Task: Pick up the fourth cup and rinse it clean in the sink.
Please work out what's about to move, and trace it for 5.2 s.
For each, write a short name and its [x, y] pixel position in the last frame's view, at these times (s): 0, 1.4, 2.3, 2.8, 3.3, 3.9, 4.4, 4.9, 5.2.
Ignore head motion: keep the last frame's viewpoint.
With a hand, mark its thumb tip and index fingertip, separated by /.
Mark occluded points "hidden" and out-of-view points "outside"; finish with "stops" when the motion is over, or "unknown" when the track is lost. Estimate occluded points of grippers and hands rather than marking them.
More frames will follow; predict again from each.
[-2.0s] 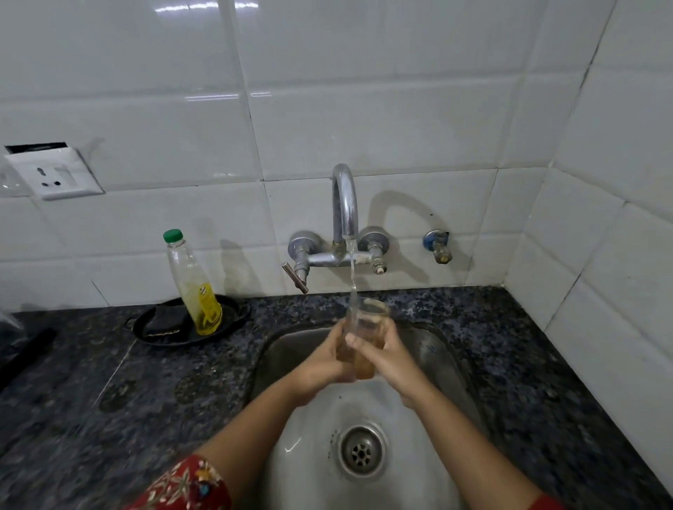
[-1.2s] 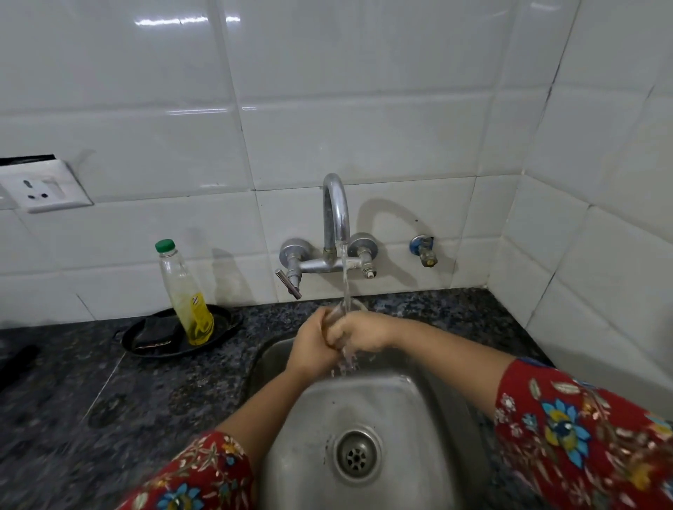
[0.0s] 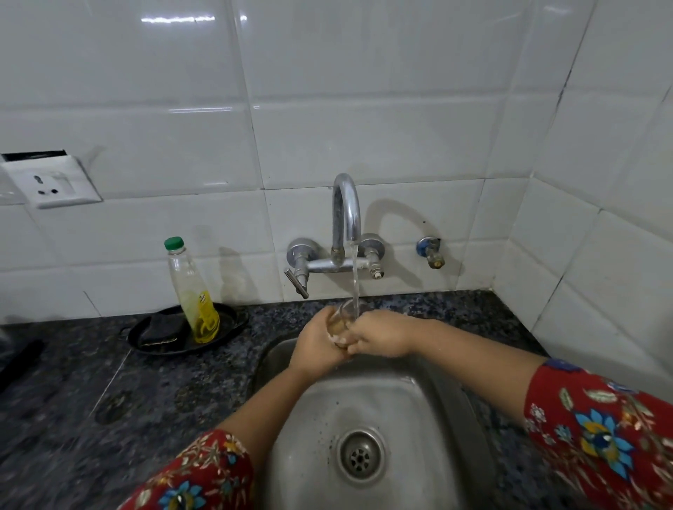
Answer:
clear drinking glass: [344, 324] [347, 360] [340, 342] [341, 341] [338, 353] [344, 348] [333, 372] [343, 334] [342, 341]
left hand: [358, 349]/[351, 324] [355, 375]/[366, 360] [359, 349]/[360, 334] [365, 352]/[358, 322] [363, 355]/[366, 335] [364, 355]/[367, 344] [348, 348]/[356, 356] [330, 320]/[363, 326] [334, 315]/[364, 330]
right hand: [349, 348]/[350, 348] [358, 331]/[367, 342] [345, 297]/[344, 318] [336, 300]/[341, 330] [349, 305]/[348, 327] [361, 303]/[349, 323] [354, 321]/[341, 329] [351, 327]/[351, 303] [351, 369]/[354, 315]

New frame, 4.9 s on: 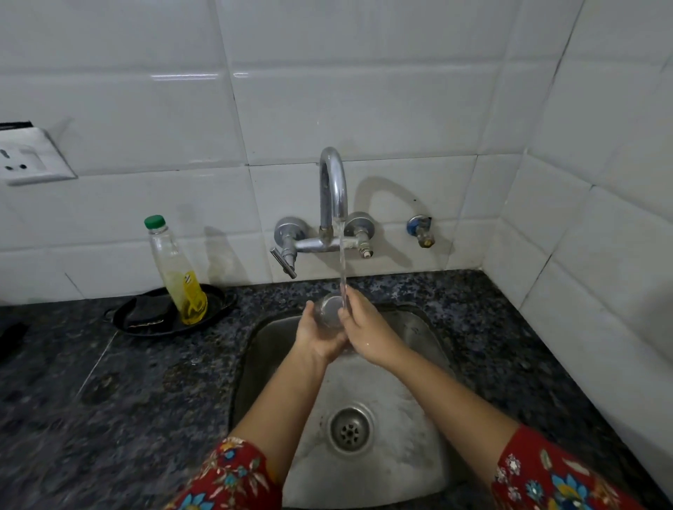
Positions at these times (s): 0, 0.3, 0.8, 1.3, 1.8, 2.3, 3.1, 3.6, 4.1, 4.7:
clear drinking glass: [331, 313] [330, 321] [329, 311] [348, 327] [348, 340] [326, 315] [347, 344] [341, 366] [354, 338] [349, 352]
left hand: [318, 299]/[352, 305] [322, 295]/[353, 309] [341, 294]/[347, 300] [365, 307]/[361, 303] [330, 303]/[340, 316] [305, 304]/[326, 314] [353, 308]/[362, 307] [349, 319]/[353, 318] [304, 267]/[271, 248] [318, 291]/[301, 268]
right hand: [339, 306]/[339, 282] [338, 348]/[342, 294] [323, 342]/[323, 334] [331, 353]/[331, 339] [336, 344]/[342, 344] [308, 315]/[339, 290] [333, 369]/[329, 362] [325, 399]/[328, 364] [331, 364]/[347, 333] [342, 375]/[353, 351]

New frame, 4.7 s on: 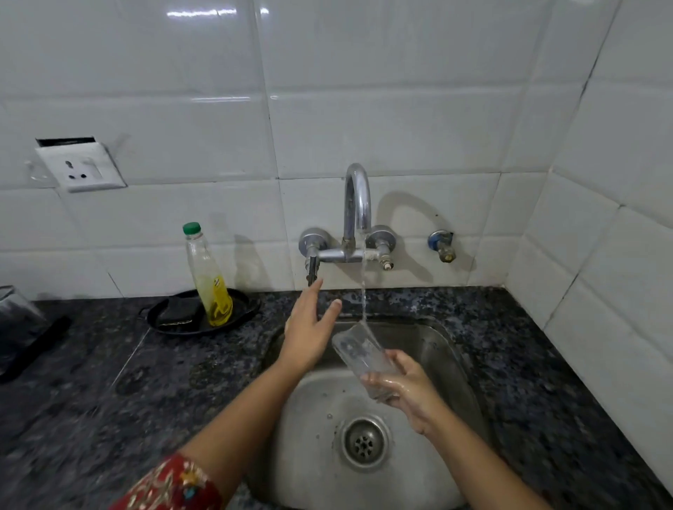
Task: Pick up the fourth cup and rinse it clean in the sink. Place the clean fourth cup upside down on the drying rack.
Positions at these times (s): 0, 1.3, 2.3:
clear drinking glass: [367, 361] [330, 345] outside
left hand: [340, 299]/[323, 276] [244, 364]/[251, 352] outside
right hand: [359, 382]/[371, 360] [335, 339]/[345, 342] outside

